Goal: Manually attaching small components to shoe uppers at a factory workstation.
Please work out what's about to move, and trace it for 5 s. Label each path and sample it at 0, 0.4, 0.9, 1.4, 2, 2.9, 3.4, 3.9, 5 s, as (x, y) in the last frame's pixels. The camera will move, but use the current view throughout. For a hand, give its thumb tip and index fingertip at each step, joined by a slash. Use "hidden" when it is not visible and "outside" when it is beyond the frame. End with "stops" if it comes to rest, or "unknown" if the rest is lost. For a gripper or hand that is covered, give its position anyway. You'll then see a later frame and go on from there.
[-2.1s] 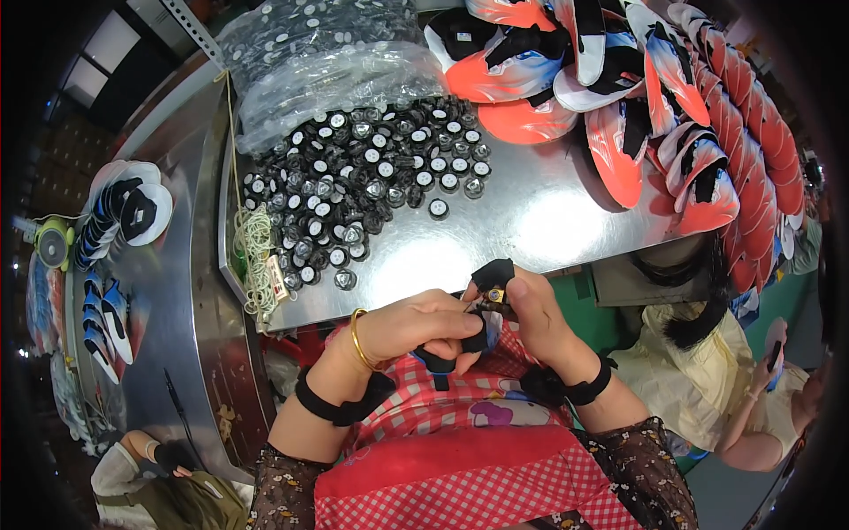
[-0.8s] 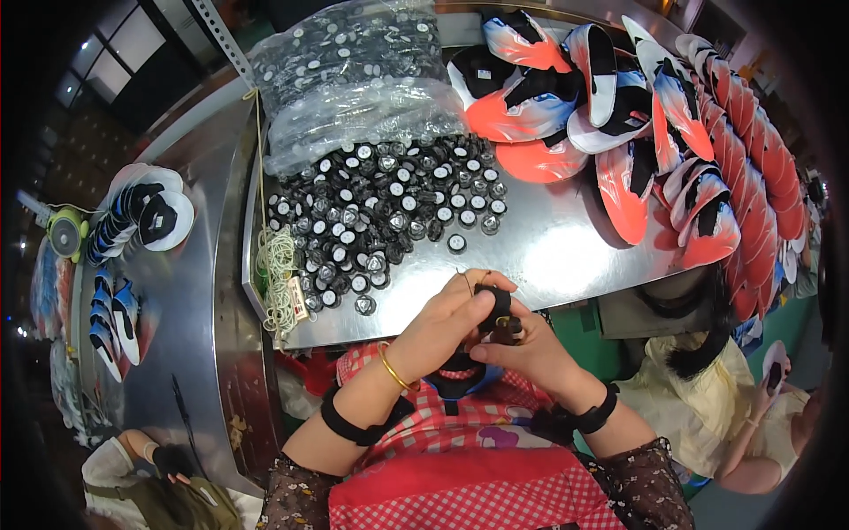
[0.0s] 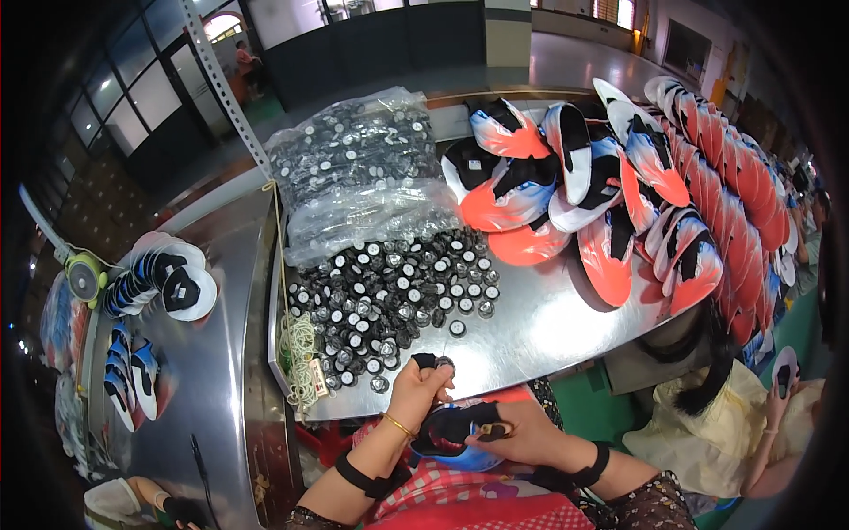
coral, blue and black shoe upper: (462, 432) (441, 444) (456, 438) (462, 439) (465, 435) (490, 450) (484, 446) (205, 346) outside
coral, blue and black shoe upper: (569, 150) (569, 150) (569, 150) (569, 150) (569, 150) (569, 150) (569, 150) (569, 150) (492, 435)
small gold and black thread snips: (492, 431) (470, 432) (522, 383) (550, 345) (509, 373) (511, 404) (502, 431) (614, 276) (519, 366)
left hand: (448, 367)/(444, 364) (472, 357)/(473, 352) (498, 373)/(497, 373) (438, 434)/(445, 419) (445, 435)/(433, 427) (464, 440)/(456, 434) (458, 435)/(458, 420) (171, 385)/(166, 374) (478, 447)/(491, 431)
right hand: (469, 448)/(472, 427) (454, 450)/(450, 429) (497, 386)/(493, 361) (523, 355)/(526, 341) (480, 383)/(481, 376) (484, 420)/(491, 411) (489, 443)/(498, 420) (597, 277)/(607, 273) (525, 377)/(517, 355)

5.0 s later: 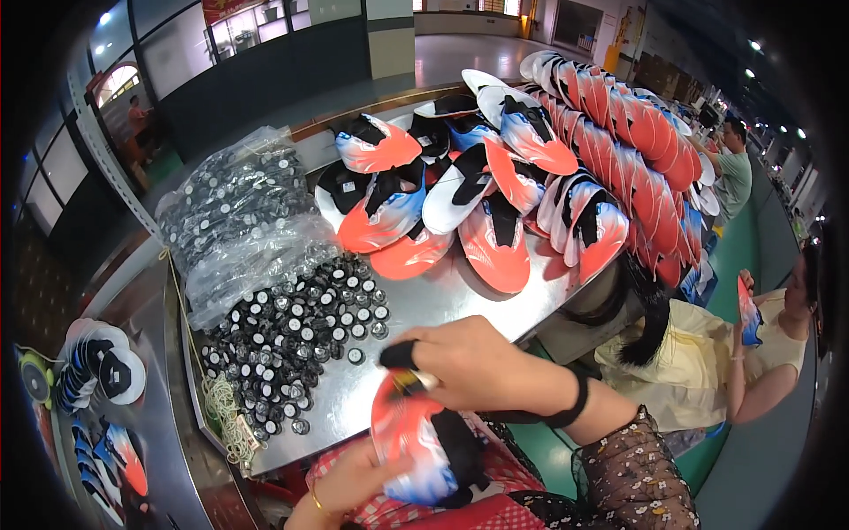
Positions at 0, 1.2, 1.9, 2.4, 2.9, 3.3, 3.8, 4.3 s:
coral, blue and black shoe upper: (422, 448) (407, 450) (388, 456) stops
small gold and black thread snips: (411, 382) (397, 413) (392, 451) (375, 463) (377, 428) (396, 404) (387, 429) (387, 431)
round black lacing dial: (301, 427) (301, 427) (303, 423) (312, 414) (333, 411) (333, 407) stops
left hand: (404, 465)/(415, 446) (370, 441)/(373, 437) (321, 432)/(304, 445) (315, 417)/(310, 403) (332, 415)/(334, 399) (330, 410)/(328, 394) (328, 407)/(330, 392) (329, 402)/(332, 393)
right hand: (423, 390)/(404, 372) (395, 426)/(392, 418) (400, 455)/(384, 447) (380, 462)/(368, 446) (369, 447)/(368, 431) (374, 414)/(381, 408) (381, 429)/(378, 416) (378, 421)/(381, 416)

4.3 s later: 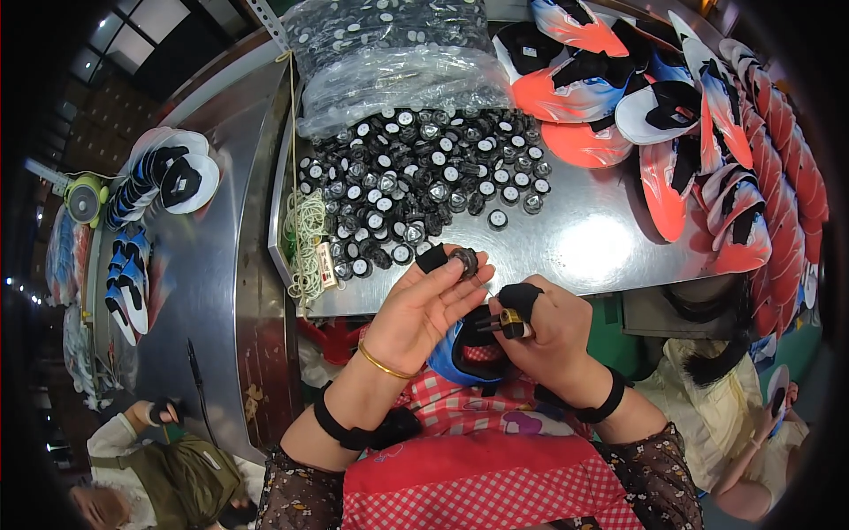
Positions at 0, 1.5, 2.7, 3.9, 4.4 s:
coral, blue and black shoe upper: (467, 350) (482, 350) (481, 348) (482, 348) (489, 341)
small gold and black thread snips: (505, 323) (537, 300) (548, 316) (548, 291) (563, 262)
round black lacing dial: (463, 262) (489, 287) (477, 291) (490, 301) (487, 324)
left hand: (453, 263)/(459, 253) (484, 306)/(480, 243) (476, 294)/(482, 269) (487, 307)/(478, 270) (490, 331)/(488, 293)
right hand: (499, 307)/(509, 303) (508, 305)/(518, 293) (521, 319)/(525, 306) (513, 300)/(517, 298) (526, 265)/(531, 264)

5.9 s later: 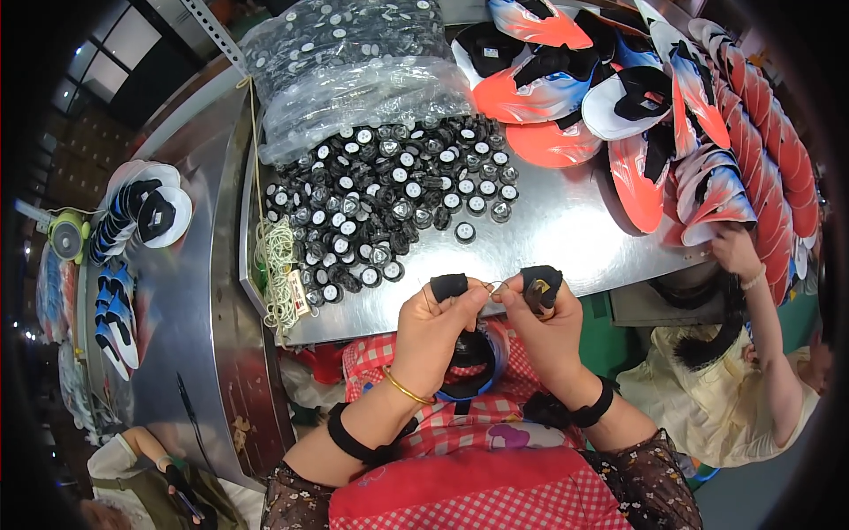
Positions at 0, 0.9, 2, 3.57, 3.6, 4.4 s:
small gold and black thread snips: (541, 294) (512, 298) (512, 315) (518, 309) (521, 307) (556, 281)
left hand: (481, 292)/(485, 289) (484, 295)/(484, 297) (483, 305)/(482, 293) (497, 296)/(495, 294) (496, 296)/(494, 294) (455, 248)/(472, 246)
right hand: (507, 292)/(512, 287) (508, 316)/(519, 286) (496, 306)/(502, 284) (533, 309)/(522, 288) (532, 310)/(521, 289) (551, 275)/(551, 261)

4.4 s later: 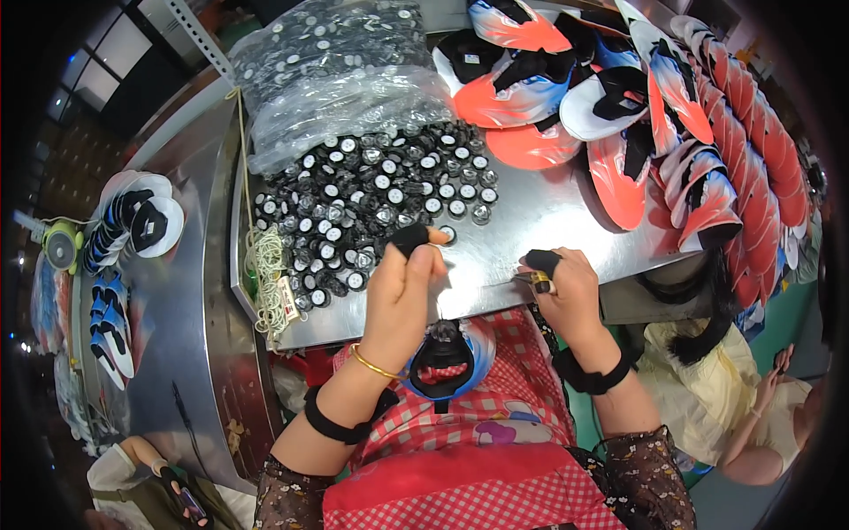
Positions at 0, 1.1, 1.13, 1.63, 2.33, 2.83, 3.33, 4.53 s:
small gold and black thread snips: (536, 280) (509, 288) (510, 287) (498, 310) (494, 316) (508, 311) (492, 350) (498, 321)
left hand: (434, 251)/(451, 248) (498, 293)/(507, 331) (497, 292)/(504, 335) (477, 316)/(468, 358) (484, 323)/(470, 360) (478, 347)/(461, 279) (439, 281)/(436, 290) (465, 303)/(466, 310)
right hand: (531, 274)/(530, 261) (504, 286)/(504, 266) (503, 286)/(504, 265) (511, 293)/(480, 302) (503, 301)/(482, 306) (476, 329)/(475, 321) (464, 371)/(468, 354) (477, 322)/(473, 290)

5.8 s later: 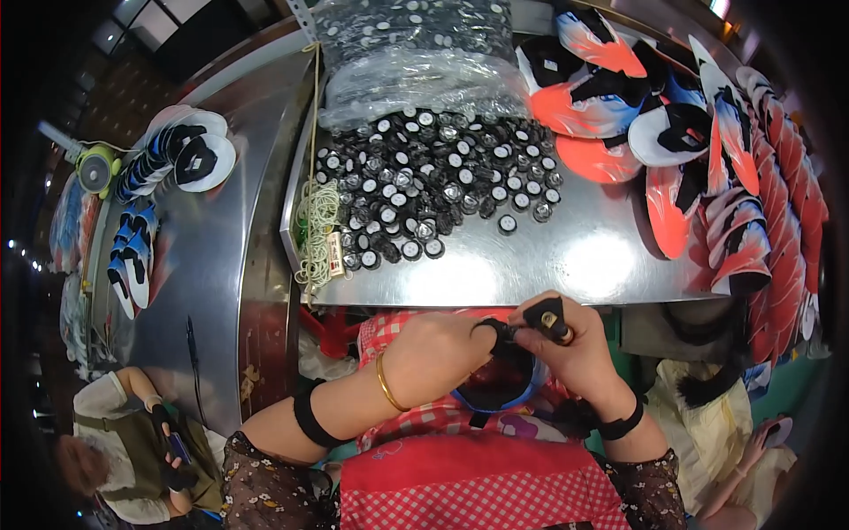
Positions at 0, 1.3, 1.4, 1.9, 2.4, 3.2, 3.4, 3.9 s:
coral, blue and black shoe upper: (500, 375) (523, 368) (515, 373) (503, 385) (511, 404) (488, 369) (489, 352) (194, 251)
small gold and black thread snips: (556, 327) (580, 332) (569, 337) (569, 328) (564, 328) (542, 373) (535, 380) (670, 233)
left hand: (477, 350)/(470, 345) (517, 332)/(498, 321) (508, 350)/(500, 337) (492, 358)/(470, 345) (489, 378)/(479, 378) (466, 343)/(483, 322) (462, 350)/(487, 328) (199, 268)/(192, 261)
right hand: (524, 340)/(520, 323) (553, 342)/(550, 322) (555, 344)/(549, 324) (540, 336)/(530, 311) (531, 350)/(531, 339) (515, 389)/(514, 330) (518, 368)/(514, 324) (656, 231)/(660, 215)

